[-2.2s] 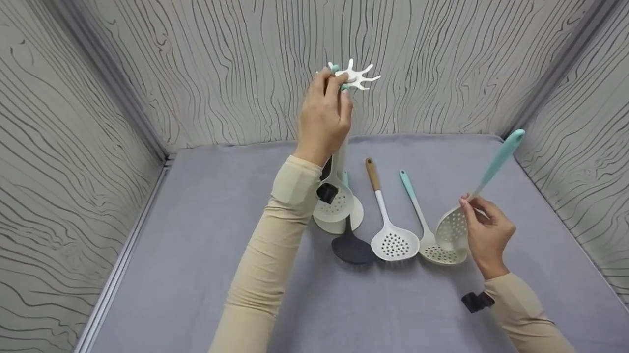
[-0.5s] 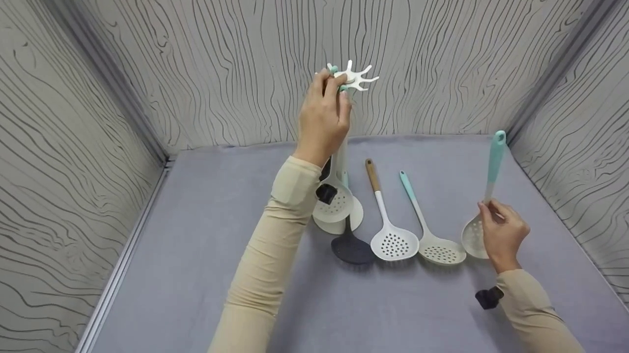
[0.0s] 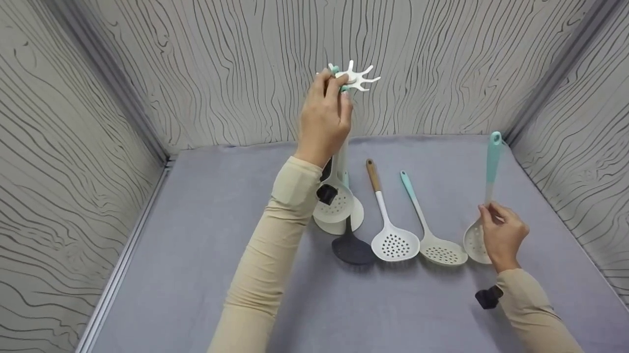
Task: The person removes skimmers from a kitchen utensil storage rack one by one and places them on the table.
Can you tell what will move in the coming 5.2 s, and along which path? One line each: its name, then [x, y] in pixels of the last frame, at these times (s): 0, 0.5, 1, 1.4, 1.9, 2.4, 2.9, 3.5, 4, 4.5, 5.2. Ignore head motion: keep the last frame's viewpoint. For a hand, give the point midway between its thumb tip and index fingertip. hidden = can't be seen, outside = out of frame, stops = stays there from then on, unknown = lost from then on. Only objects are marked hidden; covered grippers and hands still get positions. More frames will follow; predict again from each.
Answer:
white oval skimmer with teal handle: [487, 200] [485, 199] [485, 200] [485, 200] [481, 200] [478, 199] [475, 199] [471, 200] stops
right hand: [492, 211] [490, 211] [490, 212] [489, 211] [486, 211] [482, 211] [480, 211] [477, 213] stops

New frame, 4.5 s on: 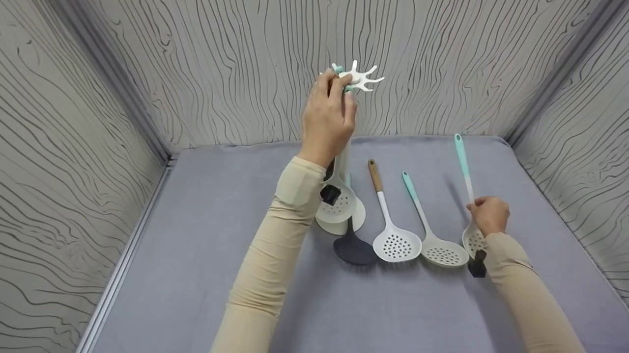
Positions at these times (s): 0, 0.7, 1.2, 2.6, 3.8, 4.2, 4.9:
white oval skimmer with teal handle: [472, 200] [473, 203] [475, 206] [465, 209] [456, 208] stops
right hand: [478, 213] [478, 216] [482, 218] [481, 224] [474, 223] stops

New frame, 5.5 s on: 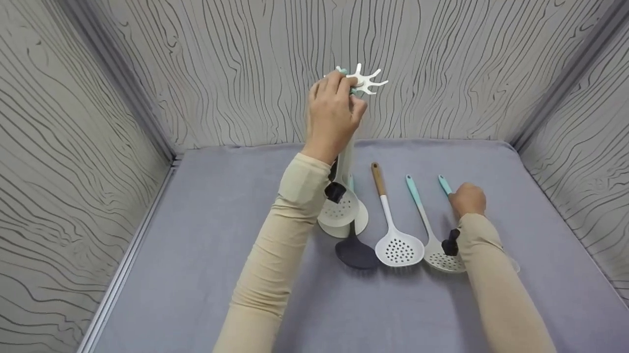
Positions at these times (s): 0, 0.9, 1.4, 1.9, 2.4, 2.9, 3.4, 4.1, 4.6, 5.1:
left hand: [362, 99] [361, 98] [361, 98] [362, 98] [363, 99] [363, 98] [363, 100] [361, 100] [347, 100] [342, 108]
right hand: [462, 207] [410, 181] [401, 147] [391, 115] [372, 101] [371, 98] stops

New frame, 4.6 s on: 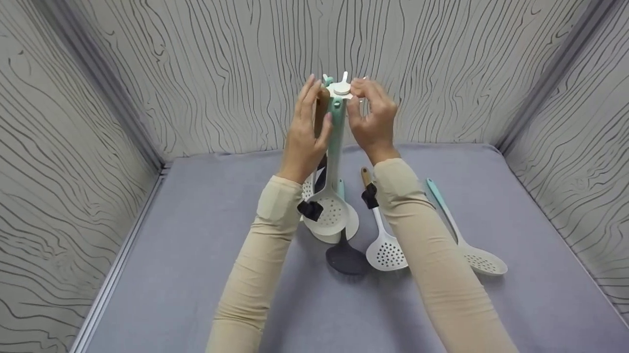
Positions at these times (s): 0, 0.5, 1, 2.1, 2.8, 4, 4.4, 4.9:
white skimmer with wooden handle: [319, 123] [319, 123] [319, 143] [318, 155] [317, 156] [311, 156] [307, 158] [298, 162]
left hand: [332, 107] [328, 115] [327, 128] [325, 149] [324, 155] [320, 152] [316, 152] [304, 156]

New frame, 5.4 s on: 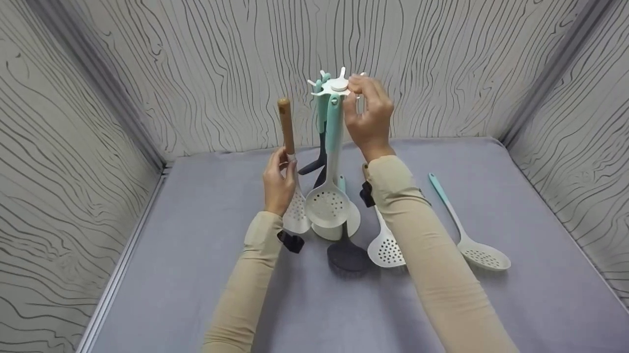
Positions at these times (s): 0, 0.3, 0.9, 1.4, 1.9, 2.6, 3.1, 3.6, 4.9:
white skimmer with wooden handle: [293, 169] [292, 173] [292, 182] [293, 191] [295, 202] [300, 213] [303, 217] stops
left hand: [300, 162] [299, 168] [299, 175] [298, 182] [300, 191] [306, 202] [312, 207] [314, 209] [309, 213]

